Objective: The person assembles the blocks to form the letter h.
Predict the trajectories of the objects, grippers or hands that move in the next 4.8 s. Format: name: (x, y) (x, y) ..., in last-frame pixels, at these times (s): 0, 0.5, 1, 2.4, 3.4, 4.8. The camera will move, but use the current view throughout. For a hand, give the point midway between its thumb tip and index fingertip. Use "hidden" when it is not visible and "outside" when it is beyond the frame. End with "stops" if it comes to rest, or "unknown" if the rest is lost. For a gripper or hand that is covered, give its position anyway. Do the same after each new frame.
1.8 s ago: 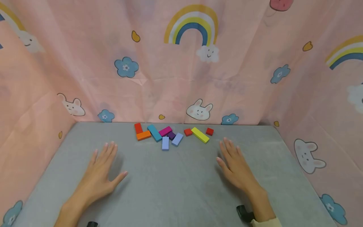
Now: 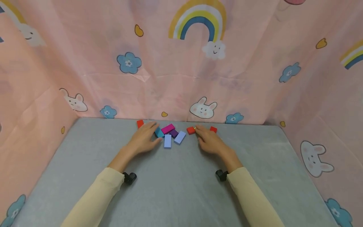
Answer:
long cyan block: (158, 131) (159, 131) (158, 132) (152, 149) (143, 196) (150, 211)
long yellow block: (202, 137) (201, 138) (200, 141) (199, 140) (198, 140) (168, 159)
left hand: (166, 132) (167, 133) (164, 132) (159, 148) (154, 193) (160, 211)
right hand: (202, 133) (204, 137) (202, 140) (202, 141) (201, 141) (170, 159)

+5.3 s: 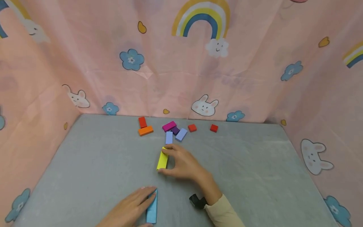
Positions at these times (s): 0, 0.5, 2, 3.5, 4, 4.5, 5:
long yellow block: (163, 160) (159, 165) (153, 176) stops
left hand: (162, 208) (163, 211) (163, 211) (162, 203) (161, 188) stops
right hand: (165, 160) (161, 166) (157, 175) (159, 171) (166, 162) (171, 157) (170, 155)

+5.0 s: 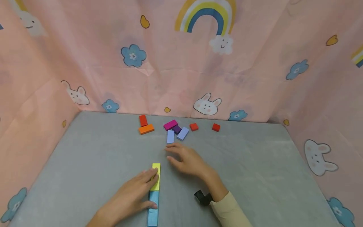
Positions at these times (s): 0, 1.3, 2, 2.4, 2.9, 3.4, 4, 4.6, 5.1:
lavender block: (171, 137) (168, 141) (166, 144) (164, 145) (158, 153) (157, 155) stops
right hand: (171, 154) (172, 141) (169, 145) (168, 145) (161, 154) (159, 158) (160, 157) (160, 156) (162, 150)

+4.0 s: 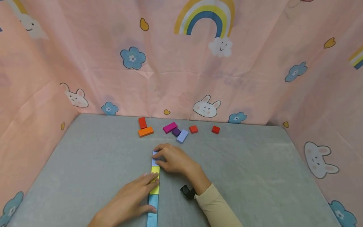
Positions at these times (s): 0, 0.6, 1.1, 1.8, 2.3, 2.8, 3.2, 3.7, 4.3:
lavender block: (183, 136) (183, 136) (183, 136) (181, 137) (181, 137) (175, 139) (165, 141) (156, 142) (156, 143)
right hand: (159, 160) (159, 159) (161, 152) (181, 135) (185, 137) (179, 140) (169, 142) (161, 143) (161, 144)

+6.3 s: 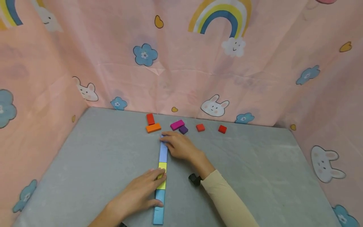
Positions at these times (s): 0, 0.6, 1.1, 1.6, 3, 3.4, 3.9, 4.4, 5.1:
orange block: (154, 128) (154, 128) (152, 128) (150, 130) (153, 133) (166, 140) (183, 162) (194, 183) (199, 201)
right hand: (168, 141) (159, 131) (158, 130) (154, 130) (157, 134) (169, 141) (185, 162) (196, 183) (199, 199)

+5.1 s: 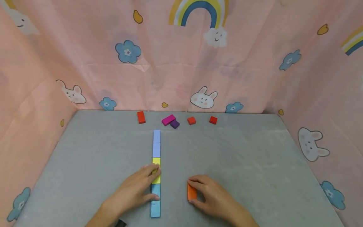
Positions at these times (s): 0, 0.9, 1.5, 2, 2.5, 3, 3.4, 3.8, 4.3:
orange block: (192, 192) (194, 199) (196, 202) stops
right hand: (192, 190) (195, 198) (197, 202) (197, 202) (198, 200) (196, 195) (196, 187) (198, 180) (198, 173)

